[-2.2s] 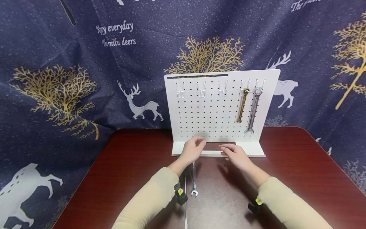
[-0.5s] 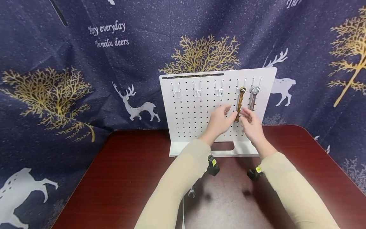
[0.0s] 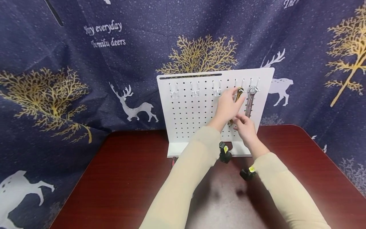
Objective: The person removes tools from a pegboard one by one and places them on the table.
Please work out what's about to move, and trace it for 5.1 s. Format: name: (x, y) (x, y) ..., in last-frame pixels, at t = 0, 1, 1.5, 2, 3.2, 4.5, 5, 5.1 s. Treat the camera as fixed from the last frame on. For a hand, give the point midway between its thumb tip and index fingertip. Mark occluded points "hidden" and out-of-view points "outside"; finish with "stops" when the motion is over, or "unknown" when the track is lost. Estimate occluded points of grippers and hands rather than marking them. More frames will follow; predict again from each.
gold combination wrench: (236, 106) (243, 115) (245, 115) (246, 116) (224, 132) (211, 158) (205, 164) (204, 166)
left hand: (242, 91) (245, 91) (246, 91) (247, 91) (223, 110) (210, 135) (205, 143) (204, 144)
right hand: (234, 115) (239, 132) (244, 132) (243, 133) (224, 147) (210, 155) (206, 156) (206, 154)

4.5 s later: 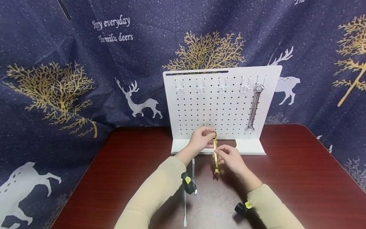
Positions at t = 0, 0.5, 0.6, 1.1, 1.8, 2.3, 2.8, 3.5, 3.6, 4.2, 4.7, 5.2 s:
gold combination wrench: (216, 155) (209, 161) (208, 163) (204, 168) (203, 172) (202, 174) stops
left hand: (215, 133) (209, 140) (208, 141) (204, 145) (199, 152) (198, 155) (200, 156) (201, 147) (202, 145) (216, 131) (231, 115) (251, 101)
right hand: (215, 152) (211, 153) (210, 151) (206, 150) (204, 156) (204, 158) (204, 158) (212, 153) (216, 151) (237, 140) (254, 133) (256, 129)

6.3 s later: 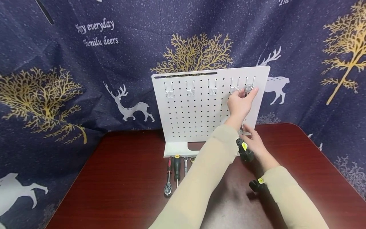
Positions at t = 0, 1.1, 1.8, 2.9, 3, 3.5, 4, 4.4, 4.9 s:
large silver combination wrench: (245, 111) (245, 118) (249, 119) (238, 127) (236, 128) (226, 138) (218, 149) (212, 156) (209, 165)
left hand: (252, 89) (252, 92) (255, 92) (241, 100) (238, 101) (227, 112) (219, 122) (212, 127) (206, 135)
right hand: (242, 130) (243, 139) (246, 141) (236, 146) (234, 147) (223, 151) (217, 155) (211, 155) (209, 150)

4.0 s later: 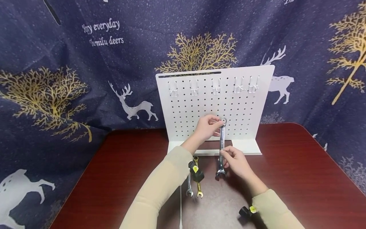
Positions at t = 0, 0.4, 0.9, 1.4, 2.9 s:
large silver combination wrench: (222, 148) (216, 155) (212, 164) (208, 176) (206, 187)
left hand: (223, 122) (216, 127) (209, 135) (206, 146) (201, 160)
right hand: (220, 154) (215, 154) (212, 149) (211, 146) (207, 158)

